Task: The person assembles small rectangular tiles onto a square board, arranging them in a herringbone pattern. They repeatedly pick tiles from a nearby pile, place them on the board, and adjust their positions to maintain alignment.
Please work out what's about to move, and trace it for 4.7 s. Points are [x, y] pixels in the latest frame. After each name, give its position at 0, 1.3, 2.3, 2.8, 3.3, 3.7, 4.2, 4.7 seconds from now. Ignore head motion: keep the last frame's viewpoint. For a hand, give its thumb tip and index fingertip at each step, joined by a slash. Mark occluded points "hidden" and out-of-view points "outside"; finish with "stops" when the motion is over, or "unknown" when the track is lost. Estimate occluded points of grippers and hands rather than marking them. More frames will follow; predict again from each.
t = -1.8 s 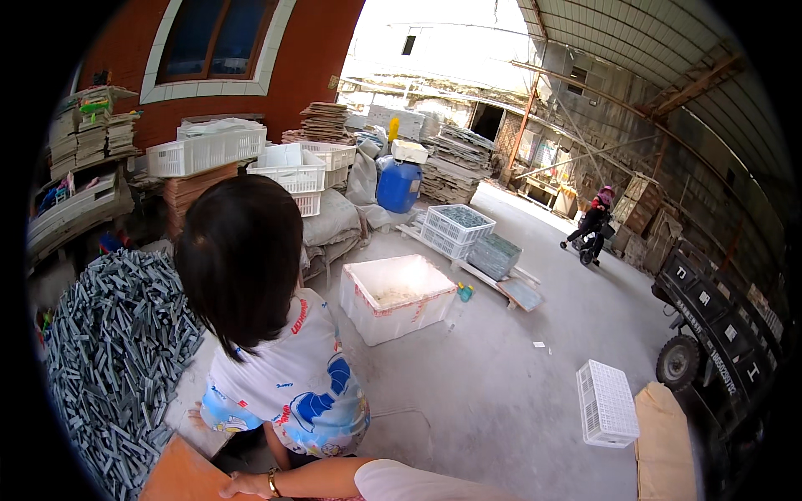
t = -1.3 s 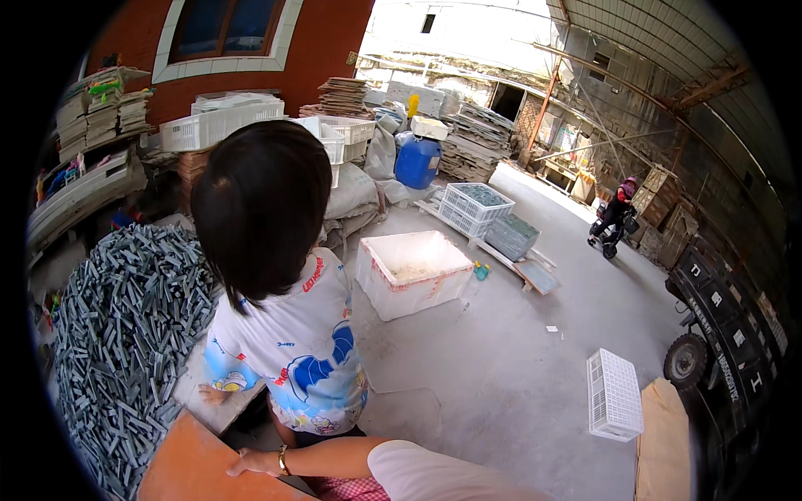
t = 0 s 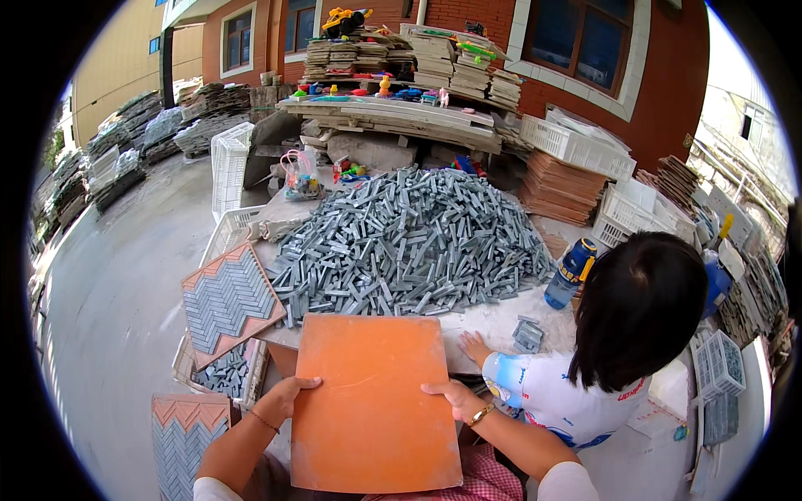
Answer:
empty orange herringbone mold board: [373, 398] [378, 411] [378, 277] [379, 261] [394, 253] [399, 241] [389, 255] [382, 258]
left hand: [319, 378]/[325, 375] [300, 419]/[299, 397] [269, 217]/[295, 215] [286, 187]/[302, 187] [307, 176]/[319, 182] [327, 299]/[328, 304] [341, 291]/[331, 273] [371, 394]/[359, 355]
right hand: [423, 385]/[416, 379] [460, 416]/[456, 399] [485, 302]/[490, 280] [450, 337]/[459, 322] [447, 313]/[455, 303] [446, 307]/[446, 307] [442, 283]/[451, 288] [435, 326]/[439, 312]

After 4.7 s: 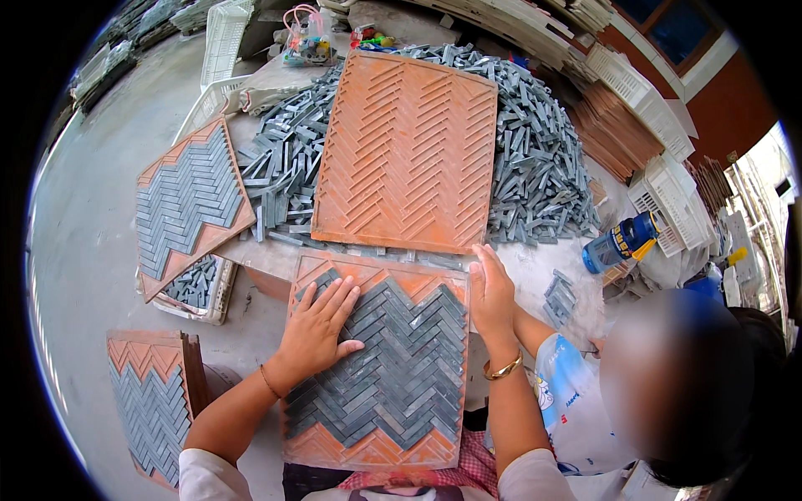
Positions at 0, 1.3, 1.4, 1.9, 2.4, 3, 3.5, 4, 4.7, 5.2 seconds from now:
bunch of small gray tiles: hidden hidden hidden hidden hidden hidden [255, 364] [242, 381] [340, 391] [373, 410]
left hand: [363, 346]/[354, 289] [335, 325]/[319, 281] [310, 303]/[297, 263] [297, 301]/[290, 293] [308, 312]/[299, 306] [301, 311]/[293, 303] [256, 376]/[258, 363] [255, 385]/[260, 383] [345, 395]/[349, 384] [378, 410]/[384, 397]
right hand: [467, 268]/[474, 248] [403, 298]/[408, 288] [406, 292]/[410, 282] [347, 292]/[347, 283] [320, 284]/[320, 279] [328, 271]/[331, 261] [311, 372]/[307, 368] [291, 378]/[287, 372] [423, 353]/[427, 347] [402, 359]/[413, 351]

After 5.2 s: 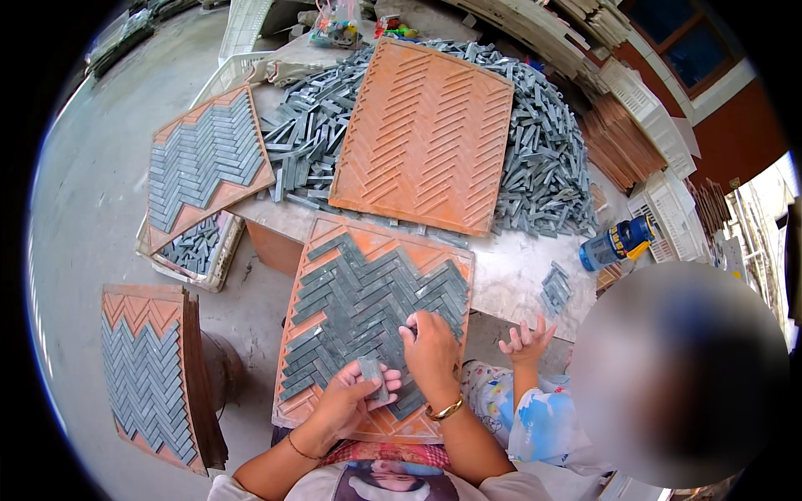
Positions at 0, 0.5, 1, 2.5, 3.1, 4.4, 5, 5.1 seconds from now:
bunch of small gray tiles: [372, 378] [369, 364] [346, 358] [361, 375] [385, 381] [384, 377] [367, 381] [343, 379]
left hand: [378, 378]/[384, 366] [375, 364]/[378, 352] [359, 354]/[360, 350] [365, 369]/[370, 361] [399, 368]/[402, 354] [389, 365]/[393, 346] [372, 369]/[378, 357] [349, 369]/[357, 357]
right hand: [404, 330]/[416, 323] [406, 324]/[415, 323] [415, 287]/[420, 279] [459, 324]/[461, 319] [448, 355]/[457, 351] [441, 346]/[449, 336] [460, 309]/[469, 307] [457, 310]/[467, 305]

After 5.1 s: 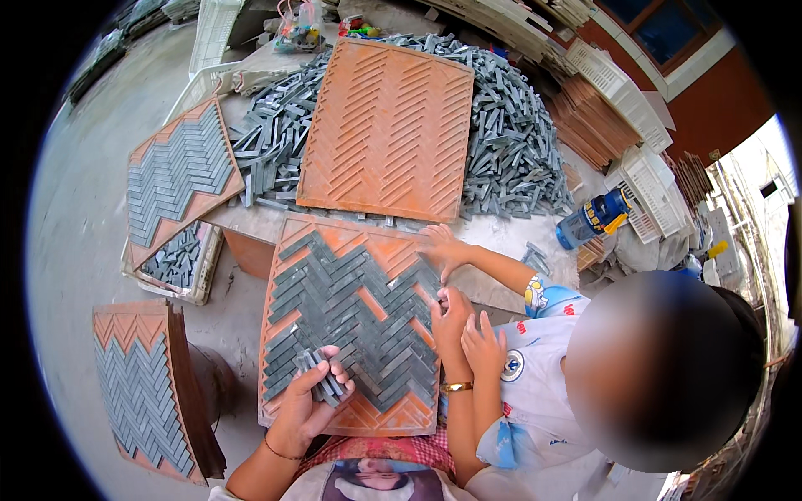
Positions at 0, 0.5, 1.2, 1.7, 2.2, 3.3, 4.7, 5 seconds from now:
bunch of small gray tiles: [321, 376] [315, 398] [334, 422] [342, 431] [331, 422] [307, 431] hidden hidden
left hand: [326, 365]/[333, 352] [318, 390]/[326, 379] [349, 416]/[356, 400] [348, 428]/[358, 414] [341, 423]/[348, 404] [306, 420]/[322, 412] [286, 366]/[270, 326] [288, 366]/[270, 326]
right hand: [432, 298]/[441, 293] [411, 356]/[416, 343] [389, 401]/[383, 385] [376, 382]/[363, 364] [359, 403]/[358, 392] [313, 374]/[303, 356] [343, 349]/[334, 331] [395, 290]/[399, 261]

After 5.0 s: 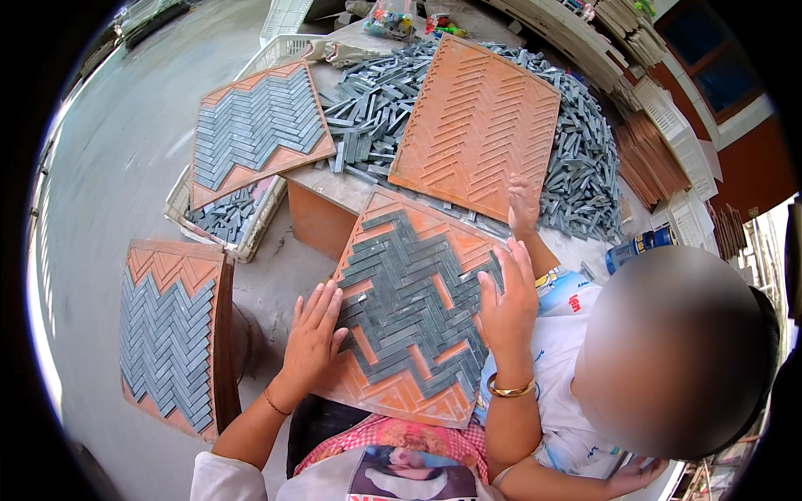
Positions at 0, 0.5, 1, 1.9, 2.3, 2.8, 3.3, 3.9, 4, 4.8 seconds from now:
small gray rectangular tile: hidden hidden [396, 339] [397, 340] [527, 313] [516, 299] [508, 304] [526, 325] [517, 335] [494, 346]
left hand: [347, 336]/[340, 293] [364, 360]/[342, 307] [326, 336]/[331, 315] [355, 354]/[364, 335] [411, 365]/[409, 311] [410, 321]/[405, 268] [410, 340]/[413, 289] [403, 332]/[406, 291] [404, 326]/[407, 290] [437, 297]/[439, 294]
right hand: [480, 279]/[491, 253] [483, 293]/[490, 275] [419, 342]/[418, 335] [420, 339]/[419, 331] [526, 317]/[530, 312] [515, 299]/[516, 295] [511, 307]/[511, 302] [525, 328]/[522, 320] [516, 336]/[514, 327] [496, 352]/[489, 335]

